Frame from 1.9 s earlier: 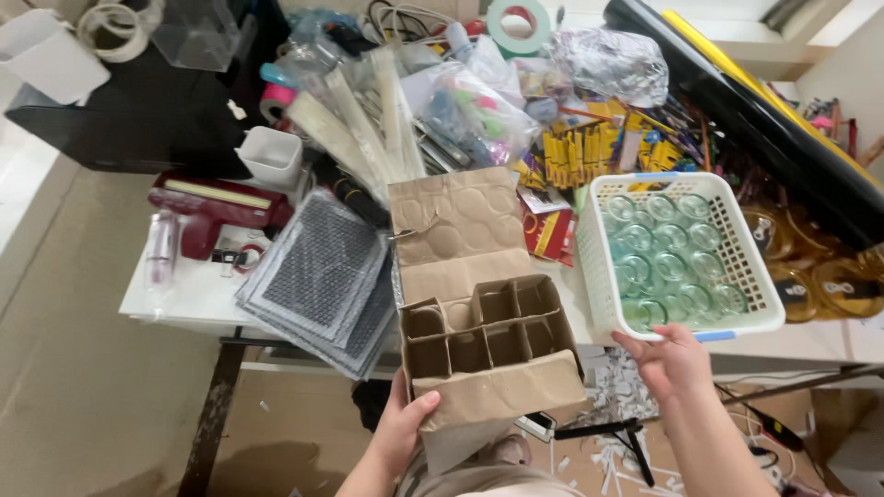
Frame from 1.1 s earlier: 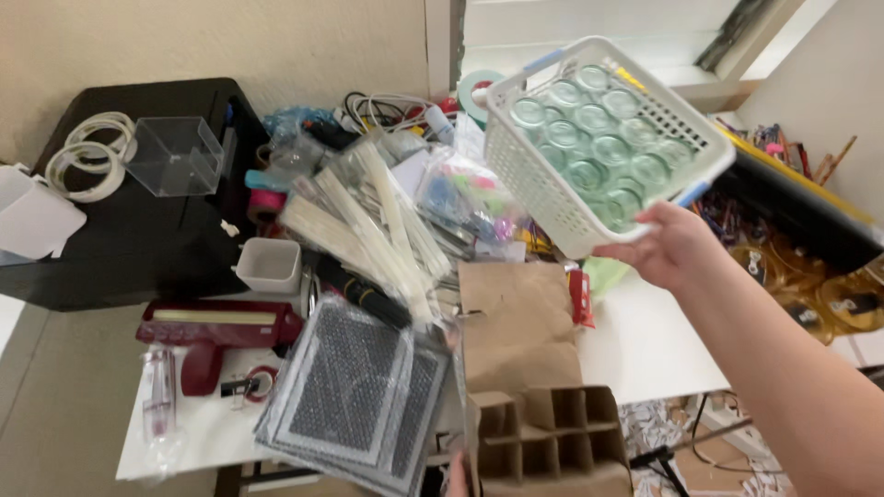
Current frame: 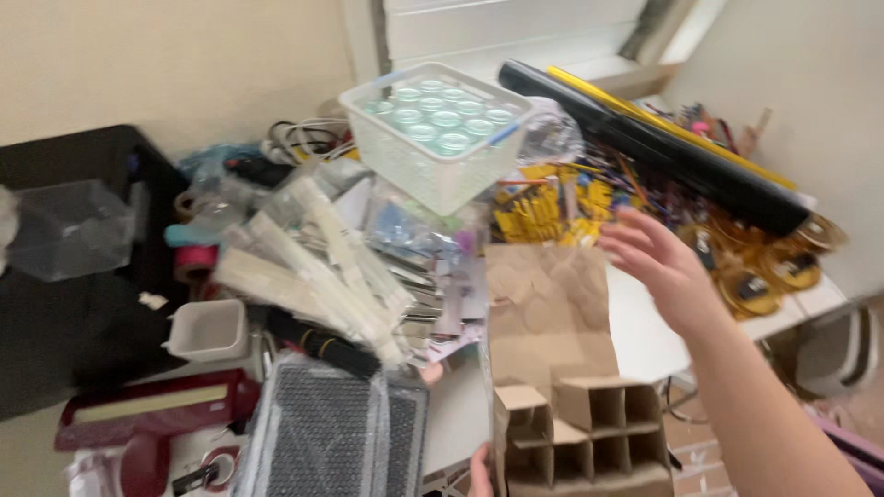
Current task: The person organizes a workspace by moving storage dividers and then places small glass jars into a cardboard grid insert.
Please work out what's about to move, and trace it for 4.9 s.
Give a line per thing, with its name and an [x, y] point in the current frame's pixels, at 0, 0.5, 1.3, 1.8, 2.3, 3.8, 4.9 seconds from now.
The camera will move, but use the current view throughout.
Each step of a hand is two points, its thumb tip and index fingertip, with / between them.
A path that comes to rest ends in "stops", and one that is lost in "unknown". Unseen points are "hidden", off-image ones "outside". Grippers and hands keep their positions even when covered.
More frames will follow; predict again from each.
cardboard box with grid dividers: [573, 418] [649, 344] [575, 383] [609, 368] [593, 368] [632, 336] [630, 350]
bubble wrap sheet: hidden [662, 479] [713, 330] [686, 275] [680, 278] [634, 228] [627, 225]
left hand: [514, 478]/[489, 440] [619, 444]/[577, 402] [640, 430]/[648, 435] [730, 469]/[688, 425] [522, 374]/[507, 335] [588, 307]/[574, 275] [613, 252]/[597, 224]
right hand: [624, 246]/[622, 214] [698, 406]/[655, 404] [744, 327]/[749, 331] [718, 282]/[734, 247] [732, 257]/[722, 240] [674, 311]/[678, 293] [677, 353]/[678, 340]

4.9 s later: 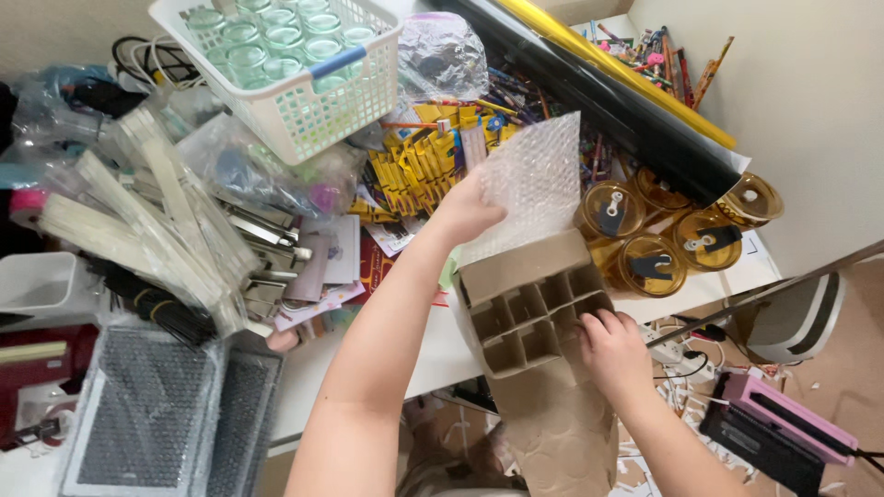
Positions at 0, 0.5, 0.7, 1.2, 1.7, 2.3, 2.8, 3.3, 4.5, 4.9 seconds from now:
cardboard box with grid dividers: [536, 323] [527, 310] [526, 312] [526, 312] [526, 312] [531, 307] [521, 293] [521, 282] [524, 304] [524, 304]
bubble wrap sheet: [528, 186] [507, 179] [507, 179] [510, 178] [495, 175] [447, 134] stops
light green paper note: [447, 273] [430, 269] [412, 281] [392, 269] [392, 269] [392, 269] [392, 269] [392, 269] [351, 332] [330, 357]
left hand: [509, 218]/[501, 182] [431, 282]/[431, 255] [386, 283]/[392, 277] [501, 199]/[487, 183] [461, 168]/[465, 135] [479, 286]/[506, 260] [463, 226]/[485, 213] [453, 163]/[449, 163] [345, 326]/[353, 304] [416, 322]/[430, 310]
right hand: [582, 331]/[584, 318] [569, 333]/[579, 310] [558, 341]/[568, 313] [498, 367]/[507, 325] [503, 365]/[509, 326] [475, 354]/[488, 311] [477, 357]/[488, 314] [476, 359]/[487, 313] [501, 355]/[505, 331] [485, 351]/[491, 325]

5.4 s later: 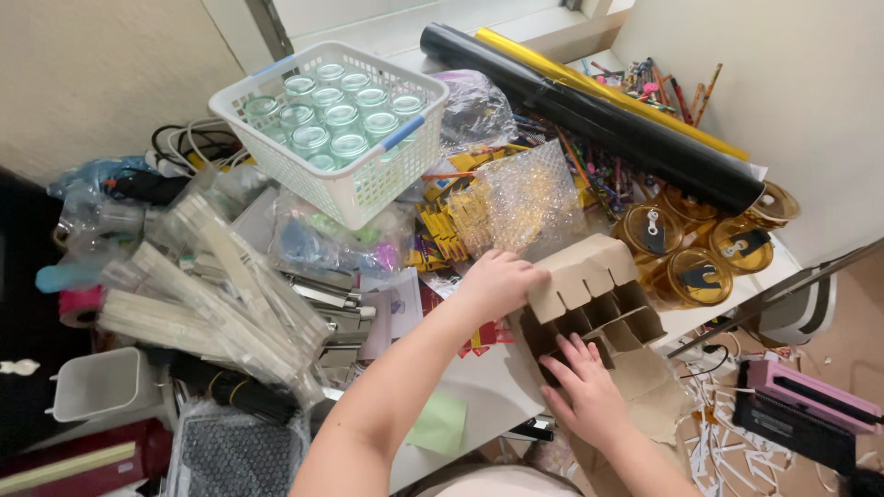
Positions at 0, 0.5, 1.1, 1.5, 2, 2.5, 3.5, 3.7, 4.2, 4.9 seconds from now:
cardboard box with grid dividers: [591, 329] [582, 312] stops
small glass jar: [381, 126] [381, 126] [381, 126] [420, 166] [477, 225] [545, 296] [531, 309] [528, 307] stops
left hand: [524, 286]/[544, 272] [496, 238]/[487, 233] [478, 213]/[479, 210] [389, 127]/[394, 119] [377, 110]/[385, 96] [532, 308]/[521, 276] [512, 358]/[515, 346] [510, 361]/[513, 350] [490, 288]/[492, 275] [377, 122]/[376, 88]
right hand: [545, 388]/[543, 361] [545, 395]/[543, 365] [560, 391]/[557, 363] [558, 385]/[553, 363] [568, 383]/[564, 363] [592, 365]/[586, 329] [531, 333]/[533, 306] [530, 330]/[529, 310] [527, 327]/[521, 296] [530, 325]/[525, 304]

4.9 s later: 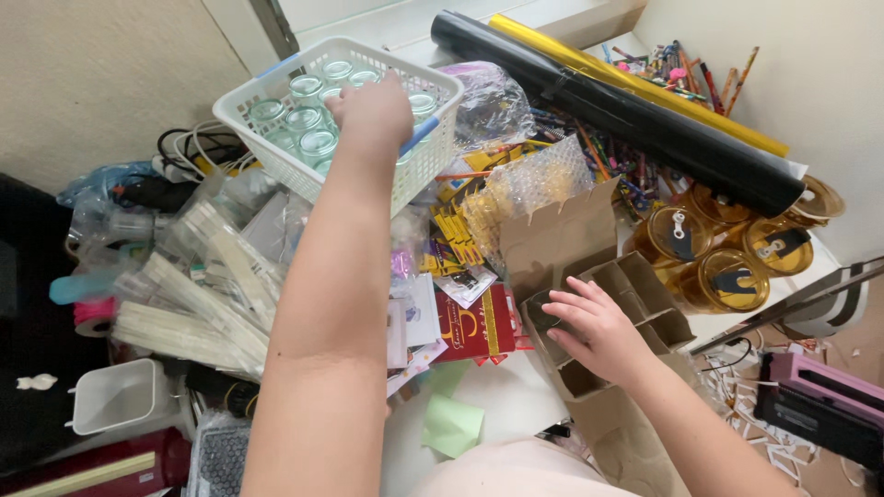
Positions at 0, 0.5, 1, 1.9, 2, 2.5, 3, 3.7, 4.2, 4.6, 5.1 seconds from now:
small glass jar: hidden hidden hidden hidden hidden hidden [382, 25] [599, 293] [589, 288] [584, 293] [581, 292]
left hand: [390, 122]/[389, 84] [386, 125]/[392, 97] [377, 101]/[387, 70] [387, 96]/[381, 62] [388, 97]/[381, 64] [407, 97]/[382, 103] [409, 33]/[382, 8] [603, 324]/[597, 242] [585, 397]/[579, 326] [586, 398]/[568, 325] [583, 398]/[565, 326]
right hand: [553, 333]/[547, 310] [588, 327]/[581, 306] [622, 328]/[615, 314] [617, 329]/[610, 316] [618, 329]/[611, 316] [620, 329]/[613, 317] [629, 324]/[621, 311] [590, 311]/[602, 271] [587, 297]/[606, 265] [571, 307]/[576, 279] [585, 314]/[577, 288]

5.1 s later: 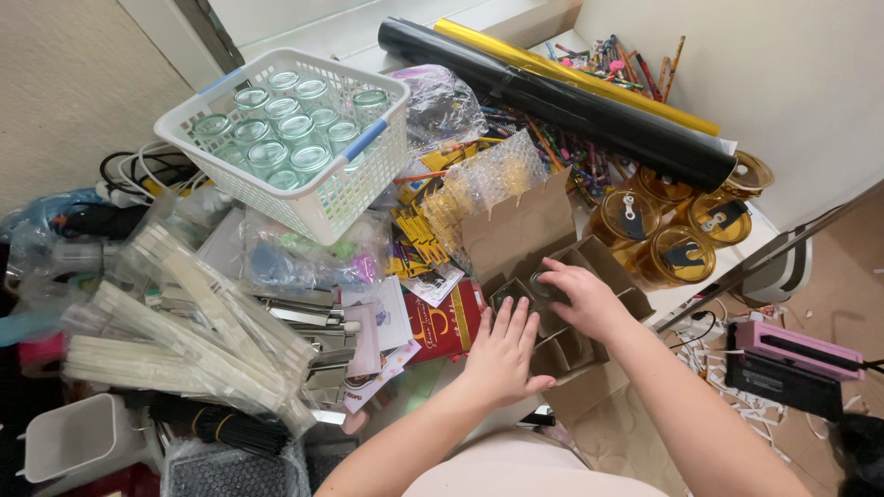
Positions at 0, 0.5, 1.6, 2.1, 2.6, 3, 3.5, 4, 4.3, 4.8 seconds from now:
small glass jar: [369, 102] [369, 102] hidden hidden [394, 32] [599, 269] [580, 268] [568, 271] stops
left hand: [557, 386]/[533, 317] [556, 378]/[533, 308] [366, 104]/[368, 92] [390, 101]/[367, 108] [426, 41]/[383, 33] [590, 275]/[574, 234] [577, 352]/[557, 297] [577, 353]/[552, 300] [577, 355]/[554, 304] [577, 354]/[556, 308]
right hand: [553, 304]/[542, 280] [557, 288]/[550, 267] [566, 308]/[557, 303] [585, 322]/[574, 315] [597, 311]/[589, 302] [648, 265]/[607, 254] [577, 276]/[601, 244] [555, 273]/[575, 267] [583, 283]/[585, 271] [572, 285]/[574, 285]

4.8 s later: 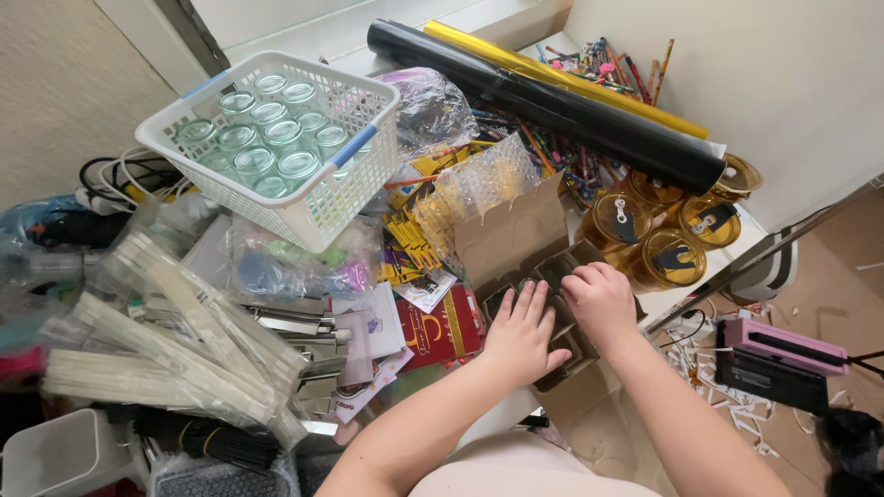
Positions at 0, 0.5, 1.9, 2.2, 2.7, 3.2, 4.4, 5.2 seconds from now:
small glass jar: [297, 166] [297, 166] [415, 114] [590, 280] [601, 268] [590, 258] [603, 274] [601, 266]
left hand: [572, 356]/[550, 310] [475, 178]/[463, 174] [425, 135]/[404, 92] [577, 303]/[580, 260] [571, 320]/[572, 260] [566, 367]/[558, 312] [603, 318]/[592, 246] [564, 303]/[571, 275]
right hand: [565, 286]/[567, 286] [588, 303]/[587, 297] [620, 298]/[614, 289] [645, 285]/[620, 262] [618, 274]/[639, 241] [580, 261]/[598, 258] [624, 285]/[626, 280] [607, 284]/[620, 257]

